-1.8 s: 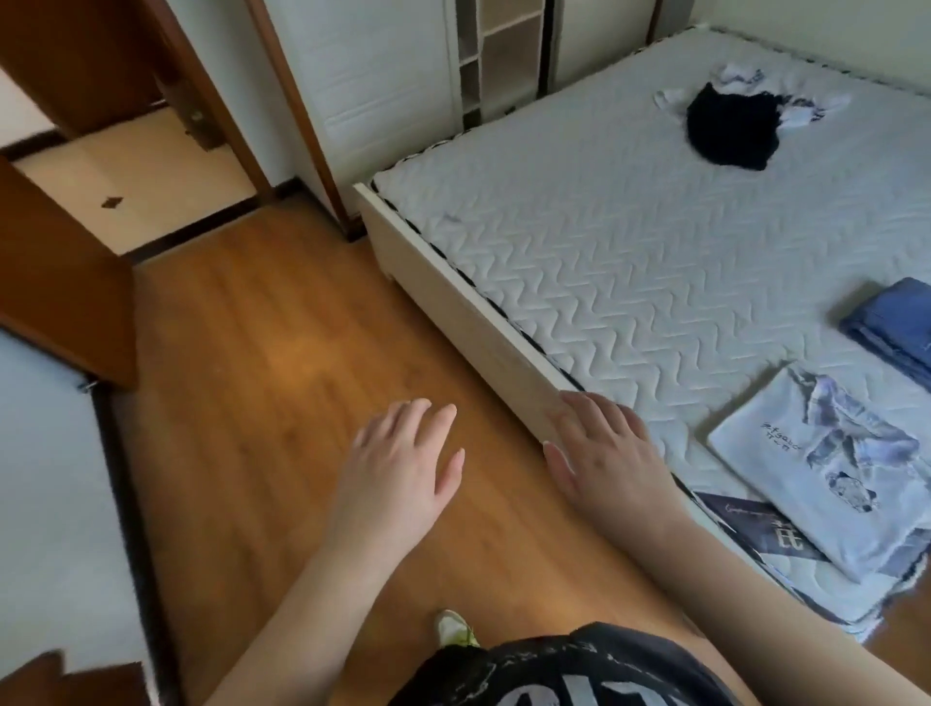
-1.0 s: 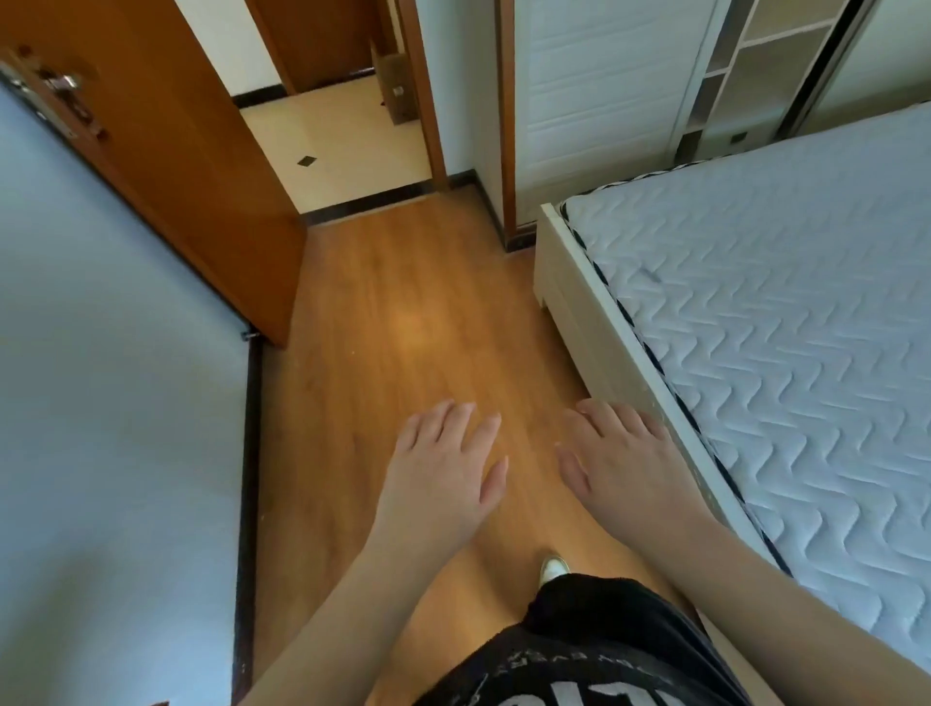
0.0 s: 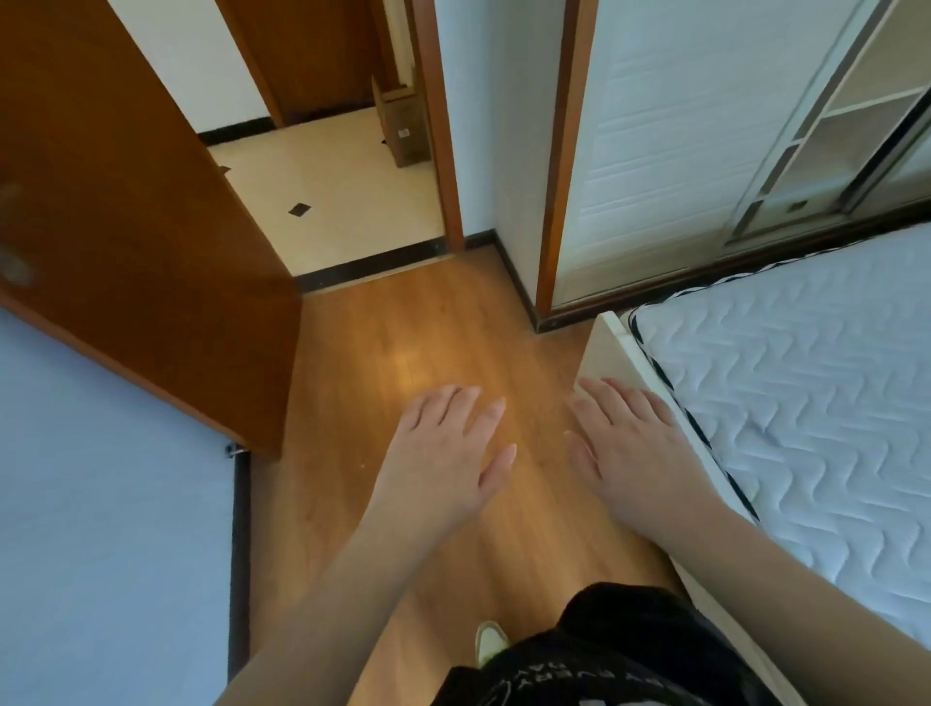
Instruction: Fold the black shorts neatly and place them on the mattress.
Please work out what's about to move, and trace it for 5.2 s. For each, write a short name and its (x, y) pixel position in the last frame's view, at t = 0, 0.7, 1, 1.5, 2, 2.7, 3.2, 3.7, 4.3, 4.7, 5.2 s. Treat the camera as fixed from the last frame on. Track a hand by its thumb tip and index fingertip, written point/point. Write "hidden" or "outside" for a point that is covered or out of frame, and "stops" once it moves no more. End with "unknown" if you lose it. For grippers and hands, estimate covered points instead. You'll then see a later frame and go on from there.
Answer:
left hand: (506, 442)/(489, 406) (590, 190)/(577, 188) (598, 146)/(593, 144) (634, 73)/(641, 82) (734, 80)/(744, 80) outside outside outside outside outside outside
right hand: (577, 433)/(578, 406) (624, 213)/(628, 211) (625, 177)/(631, 177) (655, 111)/(668, 117) (748, 94)/(767, 104) outside outside outside outside outside outside

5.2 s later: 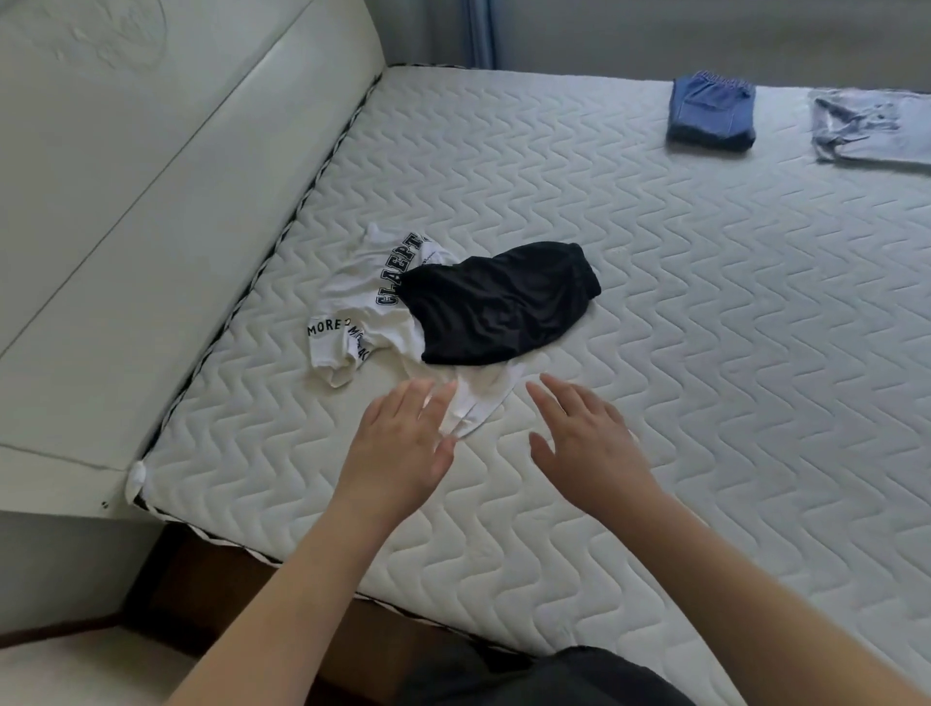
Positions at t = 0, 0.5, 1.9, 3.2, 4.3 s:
black shorts: (498, 303) (498, 303) (490, 309) (543, 470) (518, 426)
left hand: (448, 436)/(443, 392) (408, 367)/(415, 340) (464, 359)/(471, 352) (516, 406)/(529, 433) (497, 403)/(490, 395)
right hand: (531, 426)/(531, 375) (471, 353)/(479, 320) (512, 357)/(510, 350) (561, 456)/(547, 458) (557, 371)/(540, 382)

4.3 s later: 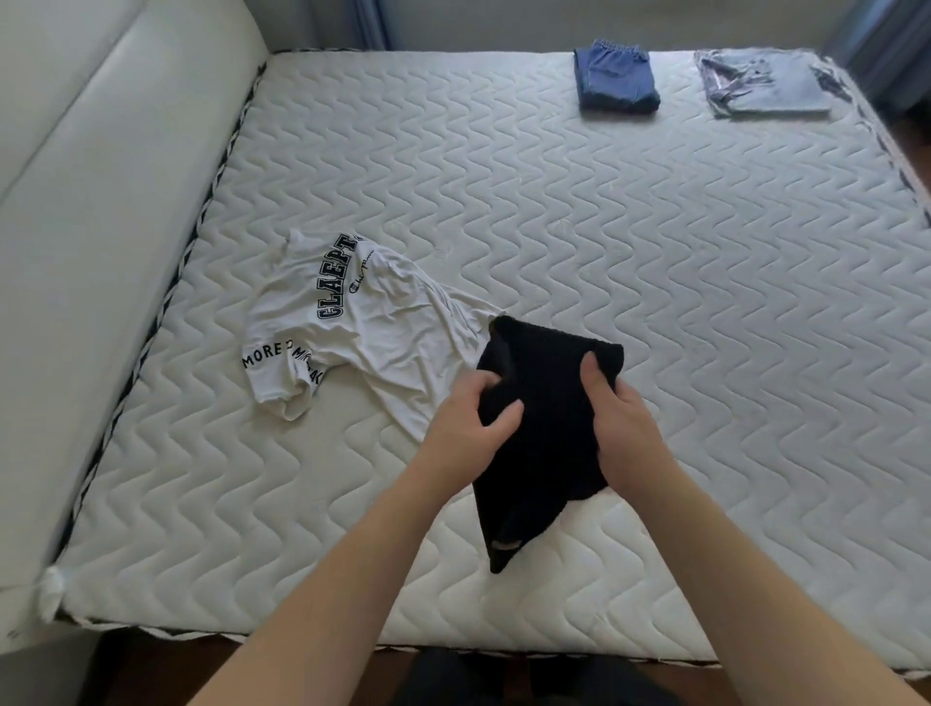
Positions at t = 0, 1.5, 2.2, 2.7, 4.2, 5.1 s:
black shorts: (544, 422) (779, 307) (723, 328) (792, 297) (857, 316) outside
left hand: (521, 402)/(510, 395) (730, 142)/(691, 88) (656, 147)/(688, 89) (900, 95)/(792, 111) outside outside
right hand: (584, 352)/(561, 368) outside outside outside outside outside

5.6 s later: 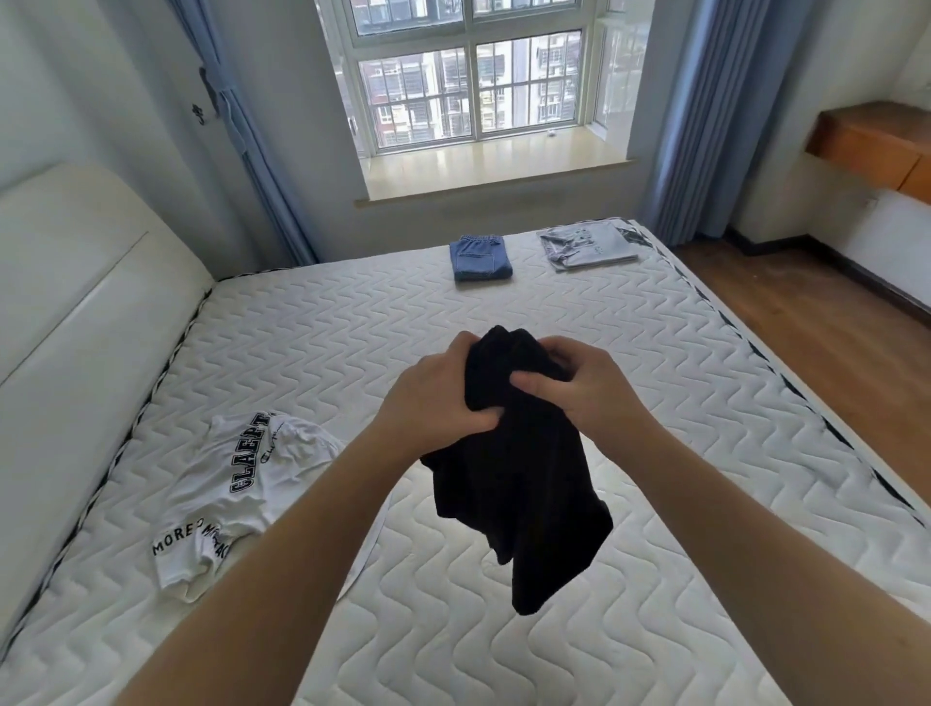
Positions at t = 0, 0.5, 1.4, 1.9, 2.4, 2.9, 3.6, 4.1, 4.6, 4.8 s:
black shorts: (524, 463) (548, 437) (556, 438) (610, 498) (589, 599) (499, 637) (406, 624) (407, 625) (424, 633) (418, 621)
left hand: (509, 410)/(487, 350) (532, 374)/(524, 349) (464, 423)/(446, 383) (511, 543)/(490, 523) (486, 668)/(474, 656) outside (286, 692)/(277, 690) (281, 688)/(259, 674) (385, 594)/(388, 571) (429, 566)/(432, 543)
right hand: (508, 372)/(513, 354) (620, 456)/(616, 479) (677, 376)/(661, 373) (715, 444)/(707, 430) (679, 530)/(663, 516) (555, 540)/(548, 537) (430, 520)/(425, 521) (438, 542)/(436, 527) (498, 547)/(504, 527) (503, 544)/(507, 539)

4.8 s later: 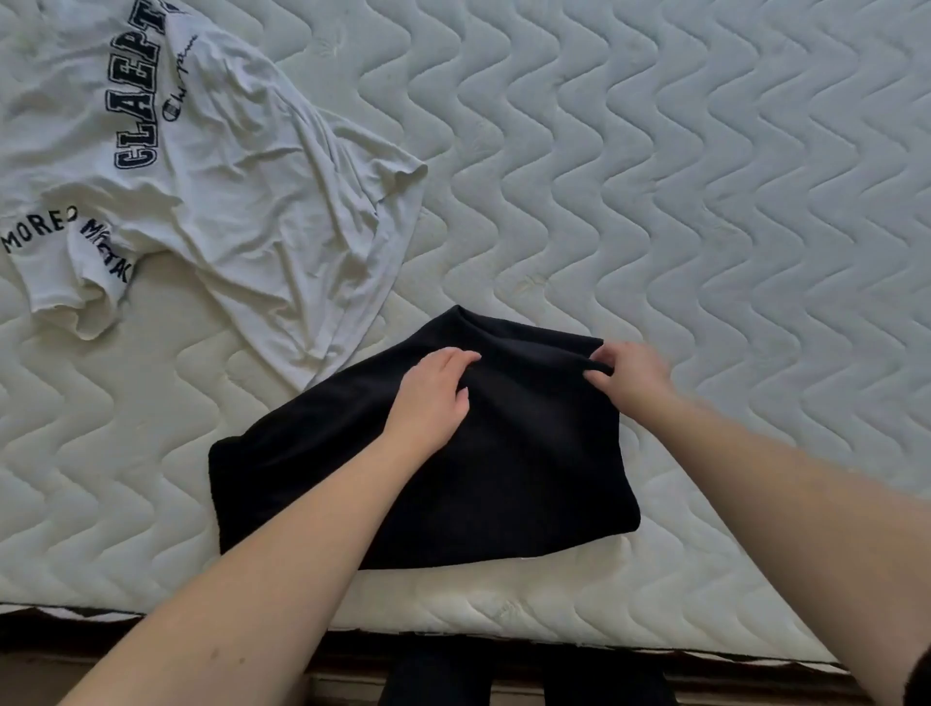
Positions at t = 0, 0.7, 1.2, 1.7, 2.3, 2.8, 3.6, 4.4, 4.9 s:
black shorts: (436, 451) (477, 451) (473, 445) (474, 440) (475, 439) (474, 446) (498, 437) (466, 443) (464, 442)
left hand: (465, 388)/(474, 351) (495, 347)/(502, 334) (505, 345)/(512, 330) (516, 335)/(516, 319) (546, 333)/(539, 316) (588, 336)/(578, 321) (608, 344)/(589, 307) (470, 342)/(469, 324) (475, 328)/(459, 316)
right hand: (585, 370)/(589, 359) (588, 339)/(593, 347) (600, 322)/(615, 323) (593, 326)/(595, 305) (594, 331)/(599, 311) (576, 412)/(593, 403) (603, 484)/(620, 481) (548, 339)/(548, 300) (564, 344)/(573, 316)

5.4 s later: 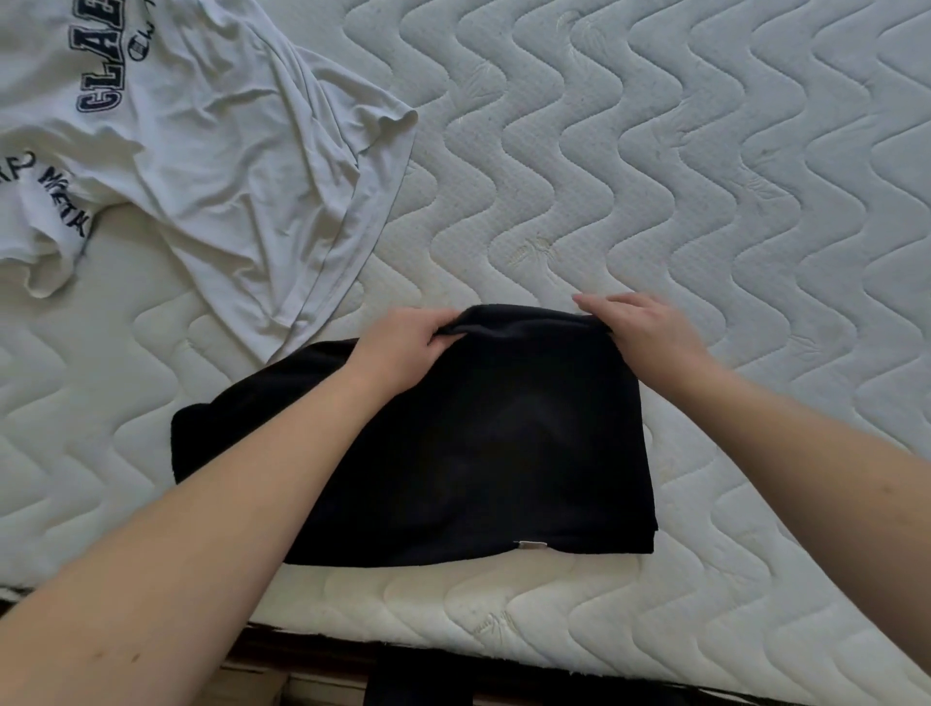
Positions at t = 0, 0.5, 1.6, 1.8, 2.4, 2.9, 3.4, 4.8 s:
black shorts: (429, 441) (417, 462) (417, 456) (417, 456) (437, 458) (584, 431) (595, 434) (473, 434)
left hand: (459, 331)/(470, 316) (467, 453)/(488, 411) (491, 433)/(472, 369) (482, 443)/(468, 379) (489, 462)/(482, 409) (635, 448)/(642, 394) (592, 464)/(598, 410) (341, 401)/(357, 379)
right hand: (608, 326)/(582, 301) (646, 416)/(601, 373) (602, 392)/(633, 344) (615, 389)/(654, 377) (643, 409)/(650, 407) (806, 407)/(816, 409) (811, 420)/(811, 405) (468, 400)/(464, 380)

